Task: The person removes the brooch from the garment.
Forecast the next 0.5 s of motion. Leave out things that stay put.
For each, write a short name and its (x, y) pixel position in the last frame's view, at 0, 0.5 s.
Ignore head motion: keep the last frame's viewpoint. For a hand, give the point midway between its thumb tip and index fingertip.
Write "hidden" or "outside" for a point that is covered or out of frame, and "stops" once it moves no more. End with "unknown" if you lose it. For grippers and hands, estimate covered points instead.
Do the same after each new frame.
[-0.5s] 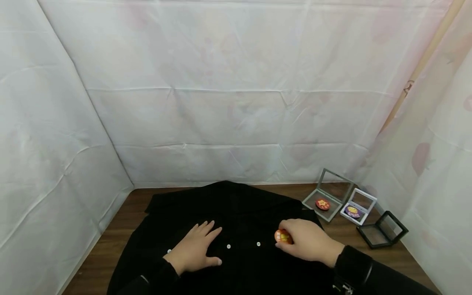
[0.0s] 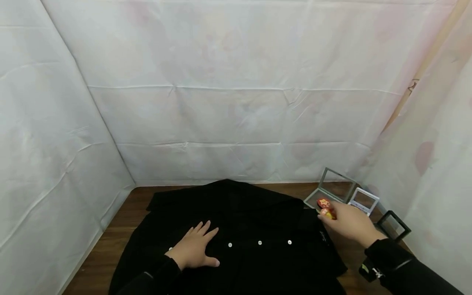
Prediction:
round orange and yellow brooch: (328, 215) (358, 218)
right hand: (324, 218) (357, 220)

